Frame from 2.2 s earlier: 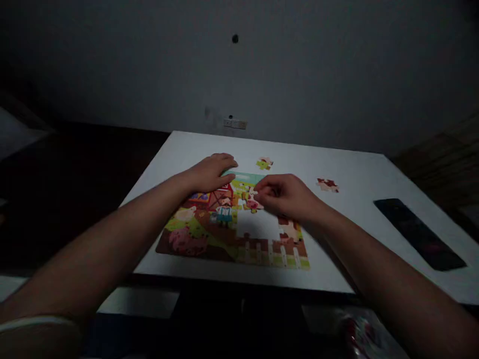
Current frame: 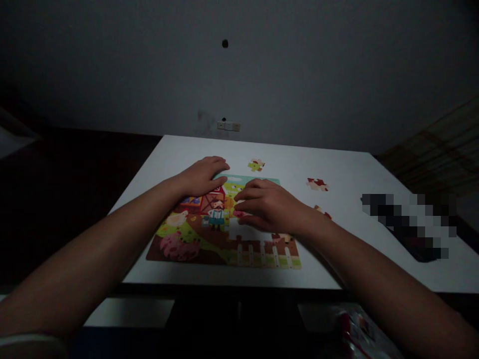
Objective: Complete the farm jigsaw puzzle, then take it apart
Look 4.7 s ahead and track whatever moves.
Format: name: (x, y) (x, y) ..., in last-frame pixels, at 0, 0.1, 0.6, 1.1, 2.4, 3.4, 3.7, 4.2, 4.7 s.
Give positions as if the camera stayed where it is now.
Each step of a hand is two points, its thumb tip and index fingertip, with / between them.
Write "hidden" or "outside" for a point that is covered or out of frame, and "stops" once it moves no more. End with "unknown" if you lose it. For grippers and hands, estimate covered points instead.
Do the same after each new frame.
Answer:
green and cream puzzle piece: (256, 165) (256, 165) (256, 165) (253, 164) (258, 200) (239, 228) stops
right hand: (244, 218)/(236, 214) (245, 221)/(237, 212) (252, 215)/(244, 209) (262, 175)/(247, 168) (262, 200)/(260, 194) (246, 222)/(245, 225) (245, 227)/(245, 227) (244, 234)/(235, 229) (244, 233)/(233, 227)

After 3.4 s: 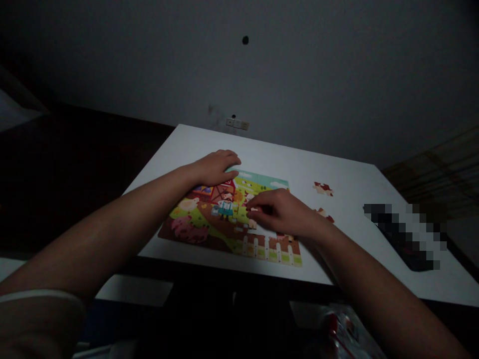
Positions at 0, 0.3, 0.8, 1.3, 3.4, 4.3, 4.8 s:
brown and cream puzzle piece: (324, 215) (324, 215) (324, 215) (324, 215) hidden (270, 218) (267, 219)
right hand: (254, 215)/(251, 218) (252, 219)/(251, 220) (250, 225)/(242, 220) (251, 224)/(240, 218) unknown

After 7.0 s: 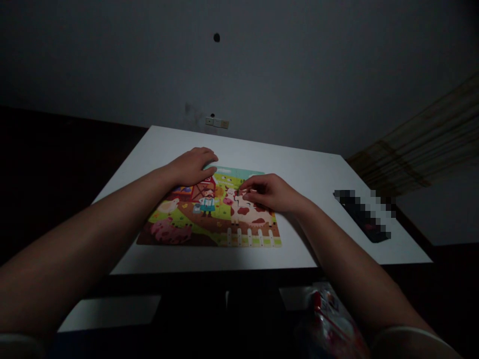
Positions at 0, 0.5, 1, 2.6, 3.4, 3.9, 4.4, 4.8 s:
clear plastic bag: hidden hidden hidden hidden outside (342, 354) (159, 187) (156, 204)
left hand: (218, 169)/(219, 161) (218, 169)/(219, 162) (217, 170)/(219, 160) (257, 208)/(252, 183) (269, 212)/(263, 188) unknown
right hand: (245, 196)/(240, 193) (246, 197)/(241, 190) (228, 208)/(223, 182) unknown

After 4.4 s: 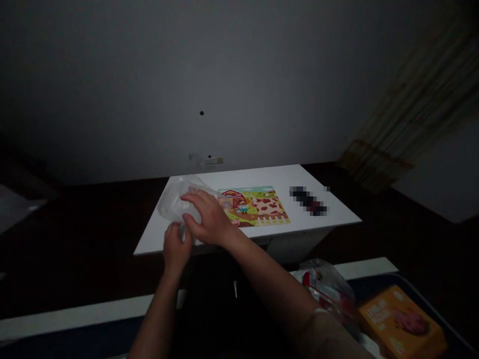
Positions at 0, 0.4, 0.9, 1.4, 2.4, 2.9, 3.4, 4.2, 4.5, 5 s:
clear plastic bag: (182, 200) (181, 213) stops
handful of puzzle pieces: hidden hidden hidden hidden (240, 224) (250, 224) (252, 224) (250, 228) stops
left hand: (193, 228)/(187, 219) (187, 224)/(170, 214) (183, 241)/(177, 235) (218, 244)/(223, 232) (230, 230)/(234, 224) (247, 237)/(249, 223) (242, 224)/(244, 217) (237, 239)/(239, 223) (236, 237)/(241, 227) (239, 228)/(243, 218)
right hand: (186, 216)/(179, 198) (188, 219)/(185, 201) (214, 240)/(215, 222) (232, 238)/(225, 232) (252, 222)/(244, 216) (260, 238)/(253, 224) (262, 226)/(256, 221) (250, 238)/(243, 222) (255, 234)/(246, 227) (254, 237)/(245, 227)

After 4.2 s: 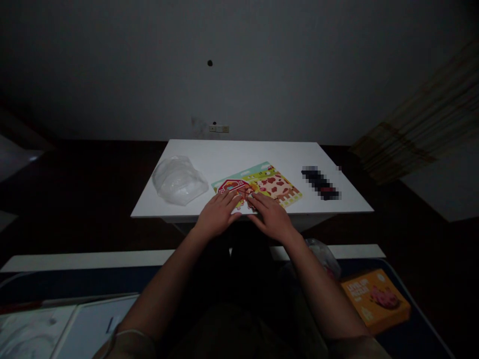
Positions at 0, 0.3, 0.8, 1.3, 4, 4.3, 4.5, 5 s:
handful of puzzle pieces: (255, 204) (253, 206) (252, 204) (256, 206) (282, 194) (280, 190) (264, 185) (252, 183)
left hand: (239, 213)/(243, 197) (238, 212)/(244, 201) (242, 203)/(248, 193) (246, 215)/(251, 197) (250, 192)/(258, 184) (239, 179)/(245, 174) (241, 181)/(245, 169) (245, 182)/(247, 173)
right hand: (252, 214)/(247, 198) (258, 211)/(250, 203) (257, 213)/(249, 203) (263, 213)/(253, 204) (286, 187)/(281, 188) (285, 183)/(280, 184) (270, 180)/(266, 180) (251, 181)/(251, 178)

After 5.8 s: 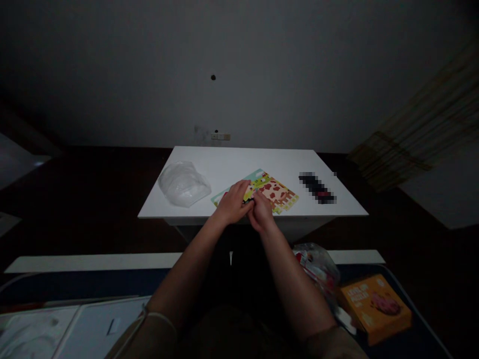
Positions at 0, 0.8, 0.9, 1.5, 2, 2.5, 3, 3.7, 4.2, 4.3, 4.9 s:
farm jigsaw puzzle: (264, 189) (264, 189) (264, 189) (264, 189) (264, 189) (264, 189) (264, 189) (257, 184) (259, 181) stops
handful of puzzle pieces: (251, 198) (246, 199) (255, 192) (233, 197) (213, 198) (185, 185) (183, 178) stops
left hand: (252, 203)/(252, 183) (241, 195)/(238, 180) (236, 195)/(229, 180) (236, 205)/(232, 183) (205, 201)/(194, 184) (169, 198)/(175, 181) (176, 200)/(177, 187) (238, 219)/(243, 208) (241, 217)/(245, 212) (242, 216)/(245, 212) (238, 197)/(239, 197)

